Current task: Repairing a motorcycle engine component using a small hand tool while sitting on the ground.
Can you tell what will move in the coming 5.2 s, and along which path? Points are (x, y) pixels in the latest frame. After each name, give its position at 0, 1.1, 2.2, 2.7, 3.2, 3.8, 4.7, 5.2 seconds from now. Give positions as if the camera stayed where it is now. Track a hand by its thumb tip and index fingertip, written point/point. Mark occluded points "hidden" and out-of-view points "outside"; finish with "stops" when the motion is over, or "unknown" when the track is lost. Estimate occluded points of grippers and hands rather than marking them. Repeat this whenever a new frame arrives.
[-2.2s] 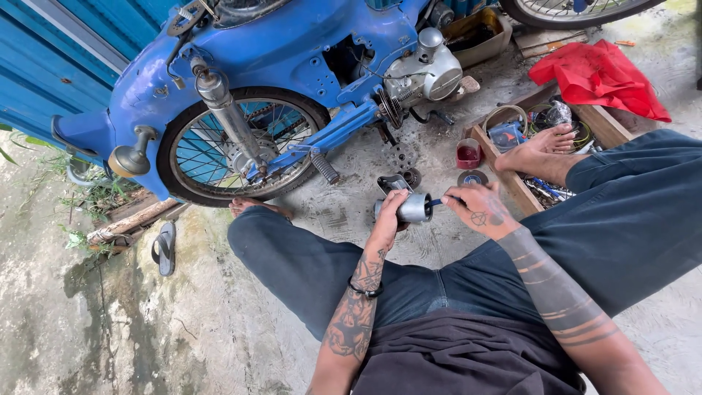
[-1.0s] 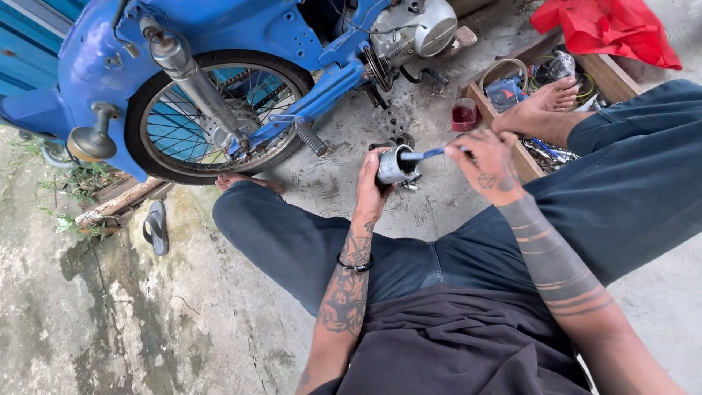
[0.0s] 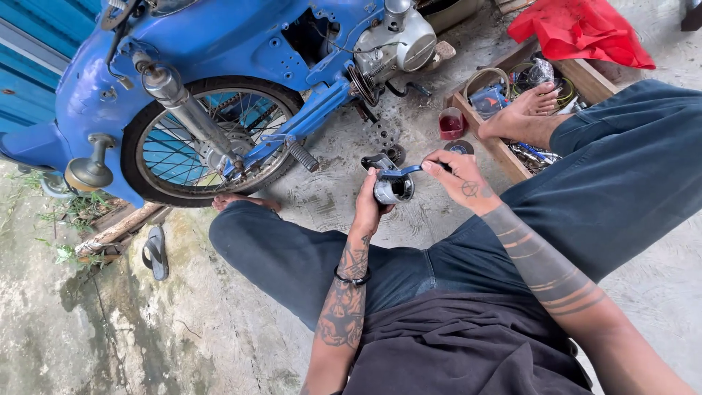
silver metal piston: (393, 189) (380, 182) (366, 182) (364, 182) (366, 180) (371, 179) (386, 179) (386, 187)
left hand: (372, 168)/(386, 174) (366, 179)/(370, 161) (345, 186)/(359, 164) (343, 186)/(354, 164) (350, 187)/(354, 165) (353, 182)/(357, 163) (364, 164)/(379, 165) (370, 164)/(381, 168)
right hand: (422, 164)/(422, 168) (429, 173)/(432, 186) (420, 170)/(422, 173) (421, 175)/(420, 179) (424, 170)/(424, 169) (418, 174)/(414, 175) (425, 177)/(426, 170) (421, 184)/(419, 185)

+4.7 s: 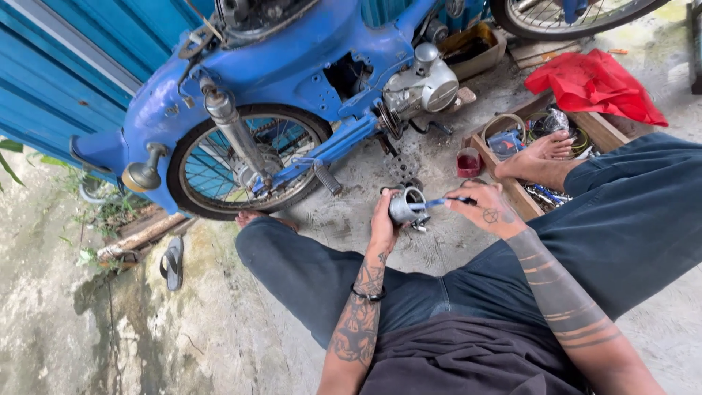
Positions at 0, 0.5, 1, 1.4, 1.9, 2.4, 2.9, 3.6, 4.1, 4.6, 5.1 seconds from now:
right hand: (444, 204)/(445, 198) (440, 212)/(438, 213) (436, 211)/(433, 213) (443, 205)/(441, 205) (439, 208)/(436, 213) (435, 208)/(434, 209) (439, 206)/(438, 207) (441, 203)/(440, 201) (437, 206)/(438, 205) (435, 208)/(436, 209) (432, 208)/(431, 211)

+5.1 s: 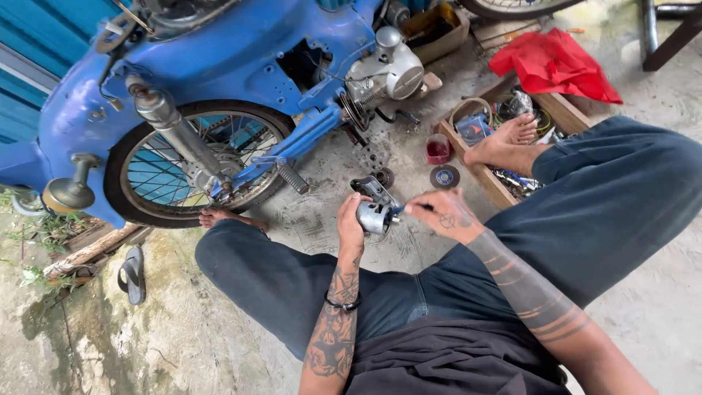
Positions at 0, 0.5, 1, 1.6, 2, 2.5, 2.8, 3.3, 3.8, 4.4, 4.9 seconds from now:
silver metal piston: (374, 217) (375, 214) (374, 215) (367, 211) (367, 205) (381, 210) (369, 203) (368, 204) (357, 208) (362, 212) (376, 212)
small blue-handled brush: (404, 207) (405, 205) (404, 210) (411, 194) (407, 193) (404, 206) (407, 193) (414, 189) (411, 193) (399, 209) (400, 204)
left hand: (362, 197)/(377, 201) (361, 197)/(375, 199) (360, 196)/(373, 196) (347, 194)/(363, 194) (348, 195)/(359, 193) (372, 199)/(377, 192) (355, 191)/(361, 187) (351, 193)/(358, 189) (339, 203)/(345, 193) (354, 209)/(361, 196) (366, 205)/(373, 195)
right hand: (408, 208)/(407, 210) (410, 202)/(412, 204) (411, 208)/(409, 215) (421, 195)/(422, 191) (417, 195)/(419, 188) (404, 206)/(409, 202) (416, 194)/(418, 188) (426, 190)/(424, 184) (423, 194)/(421, 188) (404, 205)/(403, 203) (405, 204)/(407, 193)

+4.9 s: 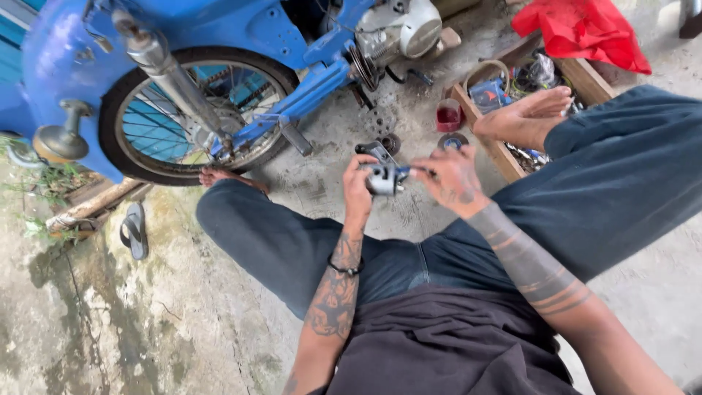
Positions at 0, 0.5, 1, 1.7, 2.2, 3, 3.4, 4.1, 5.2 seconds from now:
small blue-handled brush: (405, 171) (411, 178) (409, 186) (403, 179) (408, 181) (409, 171) (403, 177) (402, 182) (437, 141)
left hand: (369, 172)/(377, 162) (357, 177)/(366, 164) (358, 181)/(368, 168) (365, 174)/(380, 166) (379, 170)/(392, 169) (363, 165)/(375, 153) (361, 172)/(372, 166) (374, 173)/(386, 171) (353, 159)/(361, 162)
right hand: (410, 171)/(413, 160) (420, 174)/(416, 180) (418, 182)/(418, 187) (406, 174)/(406, 177) (404, 174)/(415, 178) (418, 168)/(423, 180) (408, 172)/(414, 179) (400, 182)/(405, 181) (456, 144)/(457, 137)

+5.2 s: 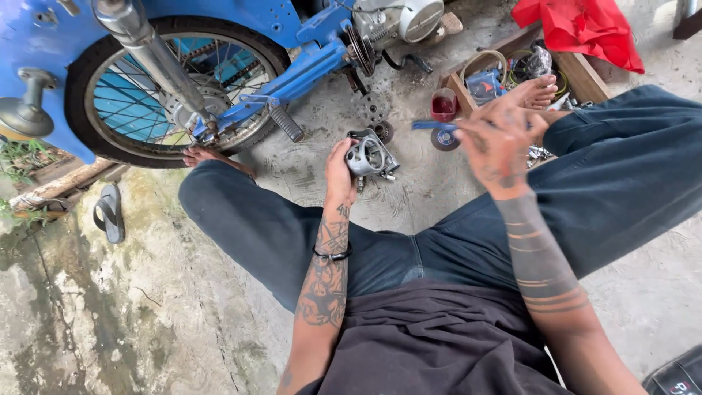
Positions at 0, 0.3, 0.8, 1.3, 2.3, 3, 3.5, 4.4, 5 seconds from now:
silver metal piston: (364, 157) (378, 164) (367, 161) (375, 163) (340, 158) (370, 164) (365, 169) (371, 179) (380, 184)
small blue-handled brush: (441, 125) (404, 154) (401, 152) (404, 162) (470, 139) (411, 159) (404, 161) (399, 171) (404, 169)
left hand: (349, 139)/(357, 143) (369, 144)/(374, 145) (352, 142)/(358, 141) (362, 151)/(364, 140) (327, 140)/(344, 135) (356, 150)/(368, 145) (350, 155)/(366, 150) (355, 162)/(372, 159) (364, 170)/(375, 166)
right hand: (461, 130)/(463, 123) (409, 154)/(415, 155) (412, 153)/(413, 147) (410, 161)/(408, 155) (482, 137)/(467, 134) (418, 160)/(422, 162) (412, 158)/(417, 165) (393, 173)/(401, 172) (401, 169)/(401, 169)

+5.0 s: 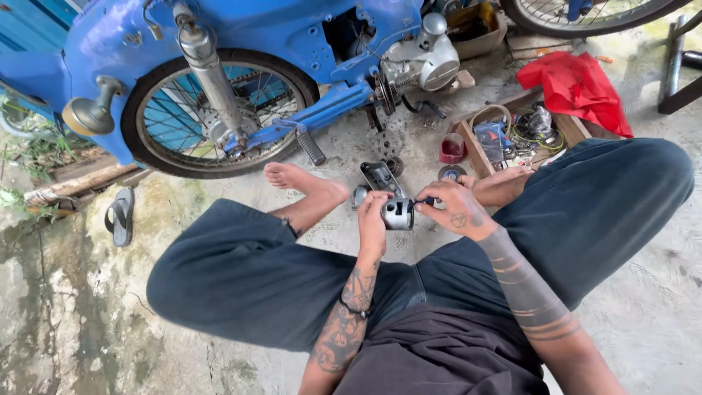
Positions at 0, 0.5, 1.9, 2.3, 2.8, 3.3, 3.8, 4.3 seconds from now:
silver metal piston: (398, 213) (396, 212) (384, 209) (385, 211) (381, 201) (380, 201) (357, 197) (334, 193)
small blue-handled brush: (421, 201) (412, 204) (408, 197) (404, 200) (402, 196) (414, 203) (413, 199) (439, 195)
left hand: (385, 199)/(395, 196) (384, 196)/(391, 197) (371, 192)/(378, 192) (368, 198)/(375, 196) (370, 188)/(380, 189) (363, 181)/(377, 182) (333, 179)/(352, 176) (307, 184)/(323, 177)
right hand: (419, 201)/(418, 201) (416, 203)/(416, 203) (417, 195)/(415, 196) (407, 203)/(404, 200) (416, 202)/(412, 195) (418, 210)/(413, 204) (436, 203)/(425, 195) (462, 194)/(454, 191)

